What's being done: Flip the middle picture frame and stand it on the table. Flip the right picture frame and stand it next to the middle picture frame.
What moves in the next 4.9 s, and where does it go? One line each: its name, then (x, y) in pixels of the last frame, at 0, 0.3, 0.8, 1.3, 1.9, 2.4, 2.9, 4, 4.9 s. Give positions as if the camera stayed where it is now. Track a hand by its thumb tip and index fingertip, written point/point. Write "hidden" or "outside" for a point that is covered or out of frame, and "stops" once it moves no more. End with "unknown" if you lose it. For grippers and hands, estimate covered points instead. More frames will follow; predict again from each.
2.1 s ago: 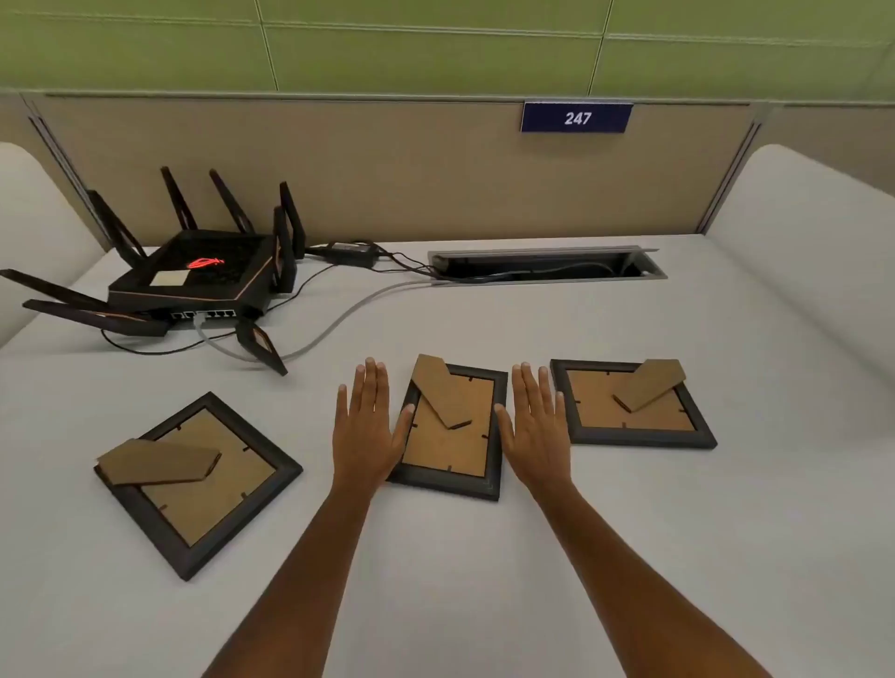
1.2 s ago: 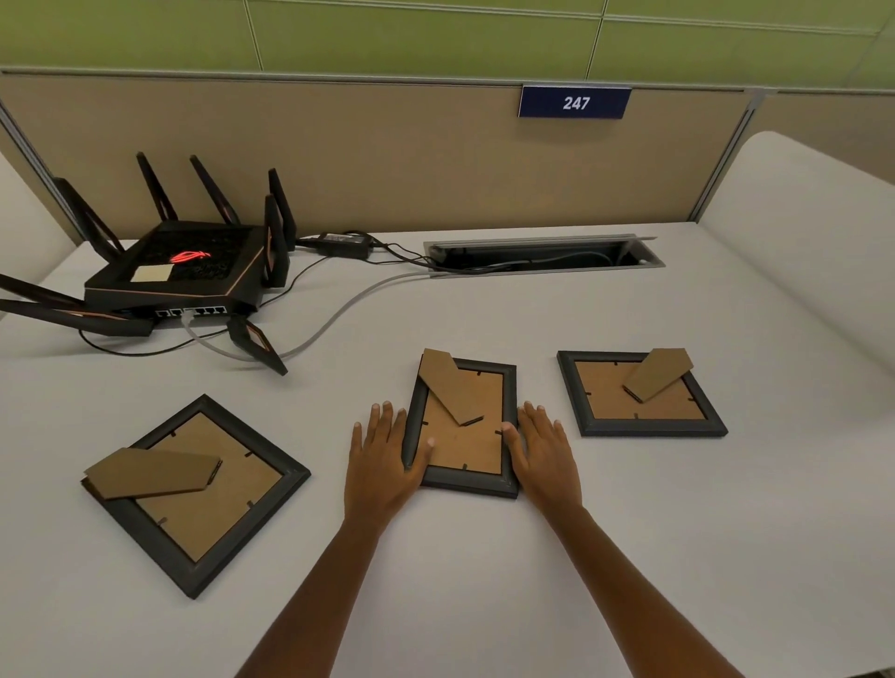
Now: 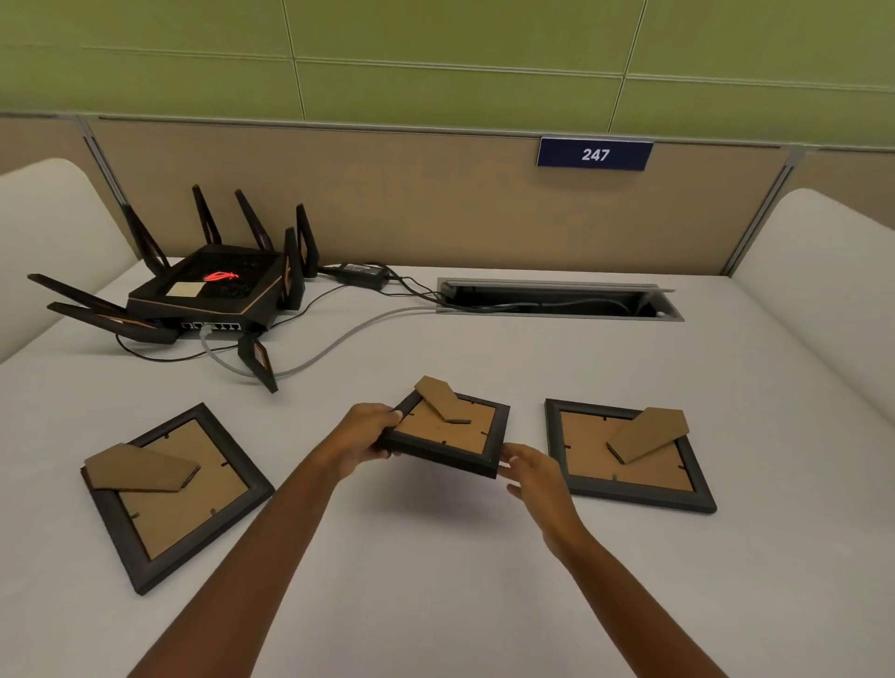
dark wooden picture frame with flower print: (446, 426) (466, 401) (502, 372) (472, 387) (455, 389) stops
dark wooden picture frame with Happy Birthday print: (626, 453) (626, 453) (626, 453) (626, 453) (626, 453) (626, 453) (626, 453) (617, 448) (694, 413)
left hand: (396, 415)/(406, 425) (413, 393)/(421, 401) (408, 330)/(444, 391) (392, 351)/(434, 370) (384, 360)/(426, 368) (442, 366)/(416, 330) (590, 458)/(574, 413) (564, 436)/(554, 426) (678, 378)/(657, 375)
right hand: (512, 454)/(499, 443) (513, 424)/(520, 390) (539, 376)/(539, 363) (508, 381)/(502, 368) (491, 382)/(486, 371) (523, 391)/(528, 372) (617, 430)/(623, 412) (664, 449)/(664, 424) (719, 470)/(721, 433)

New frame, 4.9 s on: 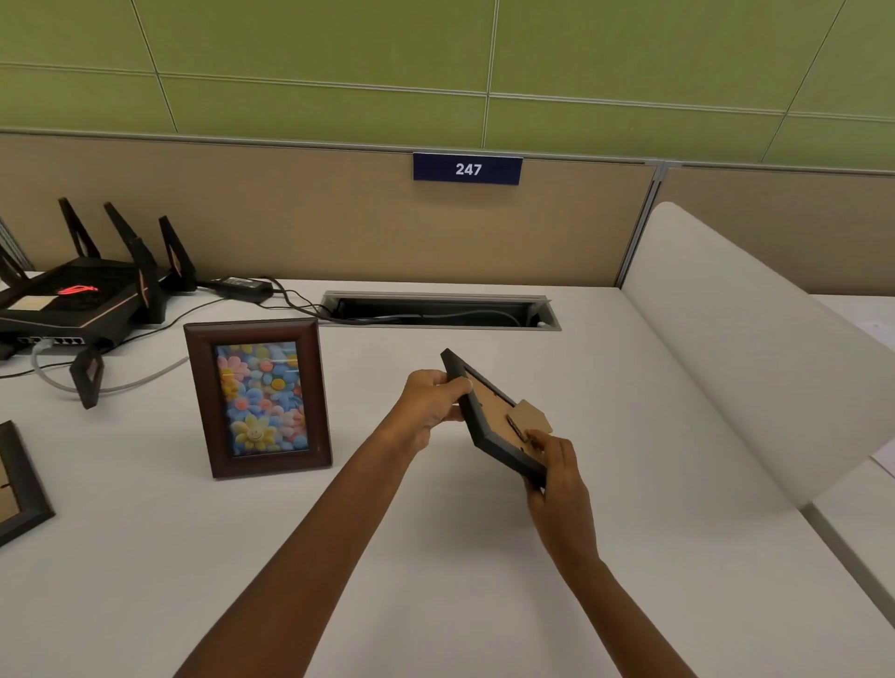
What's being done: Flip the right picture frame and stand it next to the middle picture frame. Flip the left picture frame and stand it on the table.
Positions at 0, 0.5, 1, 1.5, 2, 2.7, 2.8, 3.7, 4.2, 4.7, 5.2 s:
dark wooden picture frame with Happy Birthday print: (495, 418) (496, 406) (446, 392) (432, 397) stops
dark wooden picture frame with donut print: (8, 489) (8, 489) (8, 489) (8, 489) (8, 489) (8, 489) (8, 489) (8, 489) (8, 489) (8, 489) outside
left hand: (468, 381)/(462, 380) (430, 369)/(426, 369) (385, 369)/(403, 384) (378, 380)/(393, 386) (380, 377)/(392, 381) (384, 387)/(368, 374) (388, 384)/(359, 357) (230, 368)/(200, 317) (55, 435)/(21, 401) outside outside
right hand: (526, 477)/(528, 438) (512, 427)/(525, 401) (474, 407)/(462, 399) (450, 418)/(442, 406) (444, 414)/(439, 397) (462, 405)/(461, 388) (481, 386)/(493, 363) (241, 343)/(264, 296) (55, 432)/(81, 386) (16, 502)/(73, 480) (16, 500)/(13, 521)

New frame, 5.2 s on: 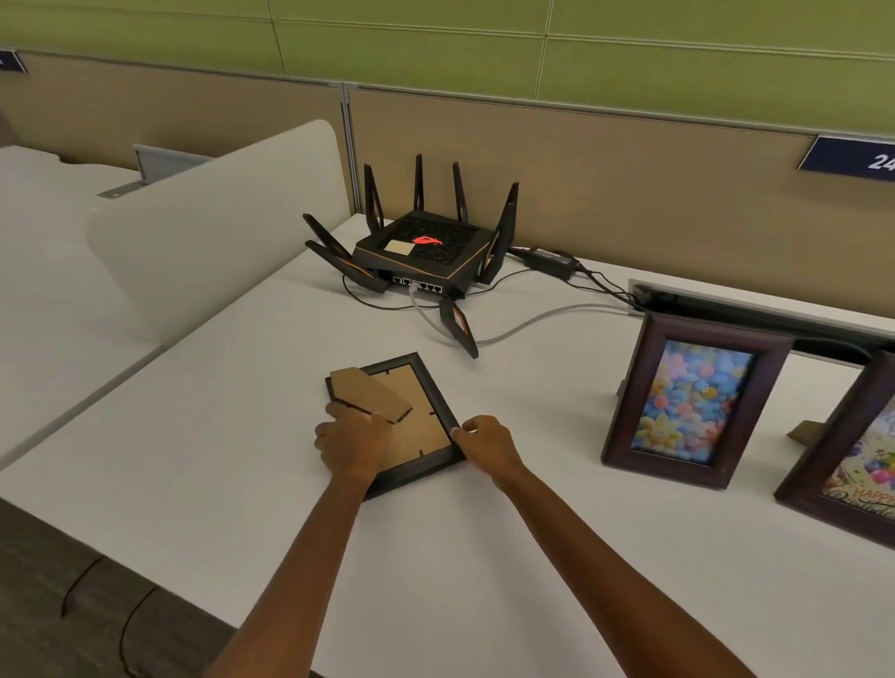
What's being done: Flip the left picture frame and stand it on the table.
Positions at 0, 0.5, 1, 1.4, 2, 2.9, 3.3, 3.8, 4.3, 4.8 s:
dark wooden picture frame with donut print: (396, 422) (417, 399) (471, 372) (505, 363) (520, 357) (518, 373) (522, 372) stops
left hand: (370, 418)/(329, 412) (368, 401)/(368, 409) (422, 377)/(440, 386) (460, 360)/(477, 385) (461, 330)/(469, 382) (451, 319)/(498, 335) (458, 322)/(506, 339) (462, 325)/(507, 343) (463, 331)/(469, 335) (607, 363)/(596, 321)
right hand: (456, 432)/(464, 453) (488, 420)/(471, 418) (522, 377)/(527, 353) (563, 368)/(557, 359) (569, 363)/(566, 356) (563, 379)/(558, 372) (567, 379)/(563, 373) (569, 372)/(565, 371) (562, 415)/(579, 402) (656, 435)/(656, 415)

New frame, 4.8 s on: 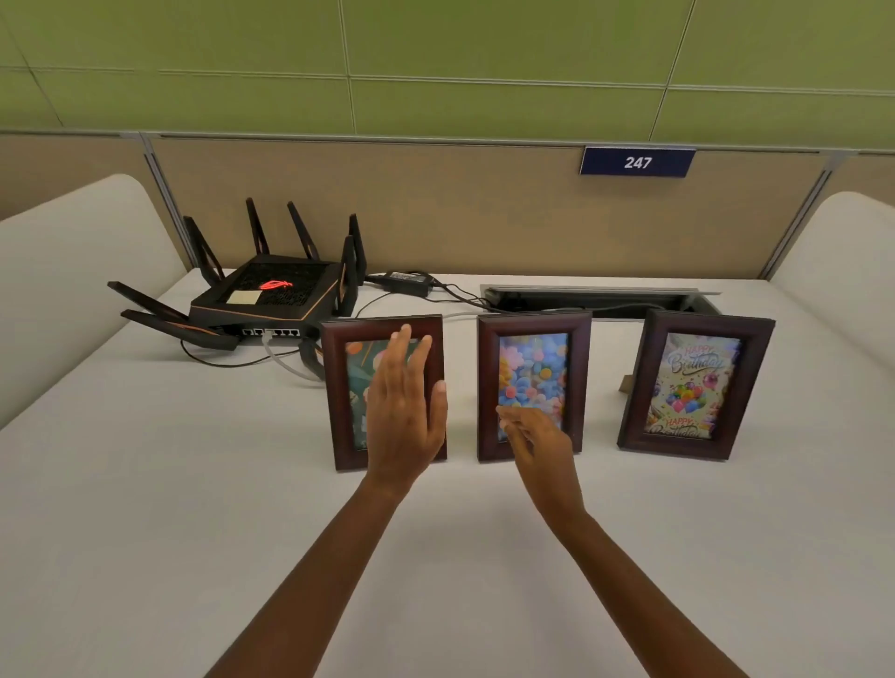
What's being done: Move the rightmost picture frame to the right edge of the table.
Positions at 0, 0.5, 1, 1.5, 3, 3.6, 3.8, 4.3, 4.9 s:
dark wooden picture frame with Happy Birthday print: (694, 386) (694, 386) (694, 386) (703, 388) (829, 313) stops
left hand: (442, 373)/(426, 336) (628, 398)/(621, 355) (666, 404)/(620, 374) (645, 403)/(630, 401) (776, 325)/(758, 325) (779, 361)/(747, 344) (779, 381)/(750, 360) (745, 377)/(715, 356) (659, 321)/(636, 291)
right hand: (507, 424)/(506, 405) (694, 395)/(688, 386) (733, 411)/(747, 397) (714, 418)/(706, 395) (830, 341)/(823, 324) (851, 365)/(862, 361) (859, 392)/(868, 384) (780, 394)/(778, 383) (653, 347)/(636, 341)

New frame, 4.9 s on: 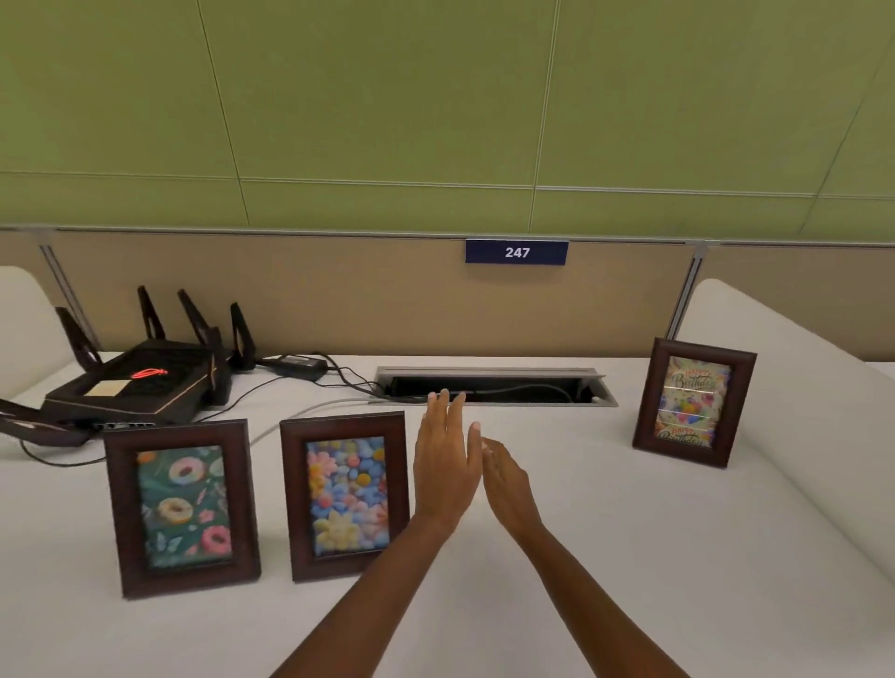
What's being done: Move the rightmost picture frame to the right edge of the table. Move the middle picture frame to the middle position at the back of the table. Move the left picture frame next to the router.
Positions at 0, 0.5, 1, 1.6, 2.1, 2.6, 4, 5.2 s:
dark wooden picture frame with flower print: (347, 495) (347, 495) (358, 493) (384, 469) (446, 414) (441, 405) (433, 396) (432, 395)
left hand: (475, 423)/(459, 391) (349, 415)/(333, 380) (316, 465)/(284, 440) (342, 452)/(331, 445) (404, 411)/(402, 410) (397, 408)/(395, 403) (390, 419)/(388, 419) (373, 509)/(379, 550)
right hand: (481, 449)/(478, 438) (380, 451)/(391, 438) (377, 489)/(381, 479) (401, 471)/(399, 457) (462, 416)/(463, 403) (458, 404)/(458, 394) (447, 429)/(445, 407) (452, 513)/(464, 487)

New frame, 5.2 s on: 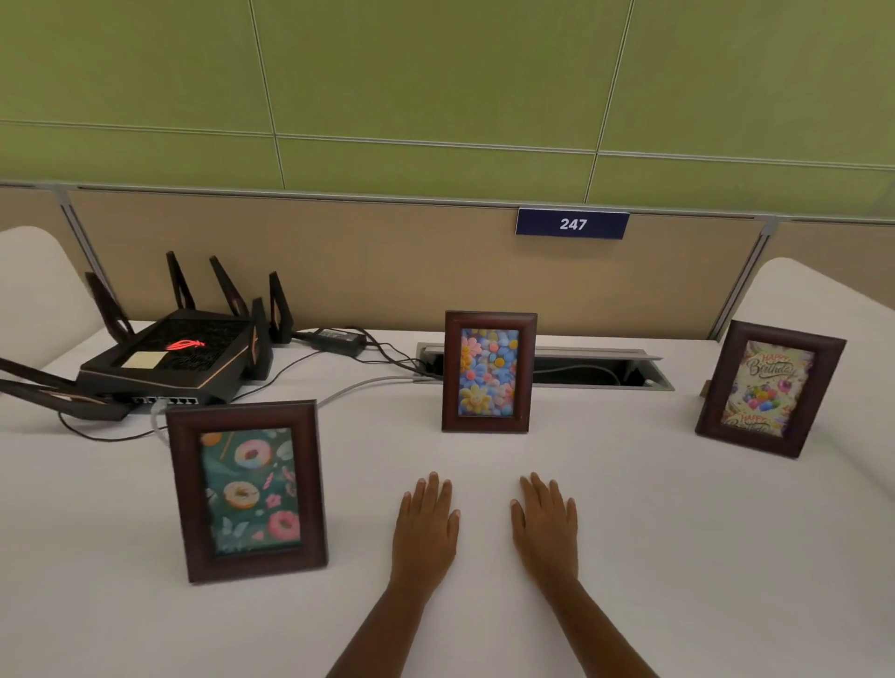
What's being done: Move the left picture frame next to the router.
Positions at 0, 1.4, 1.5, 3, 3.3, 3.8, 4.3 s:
dark wooden picture frame with donut print: (250, 491) (250, 491) (250, 491) (75, 415) (45, 422) (63, 420) (74, 415)
left hand: (444, 494)/(444, 535) (198, 490)/(171, 474) (182, 486)/(199, 481) outside/(51, 378) outside/(34, 408) outside/(40, 404) (5, 426)/(55, 424)
right hand: (520, 499)/(528, 471) (331, 507)/(354, 476) (317, 505)/(339, 481) (128, 444)/(132, 415) (94, 459)/(86, 428) (101, 454)/(107, 427) (106, 455)/(125, 425)

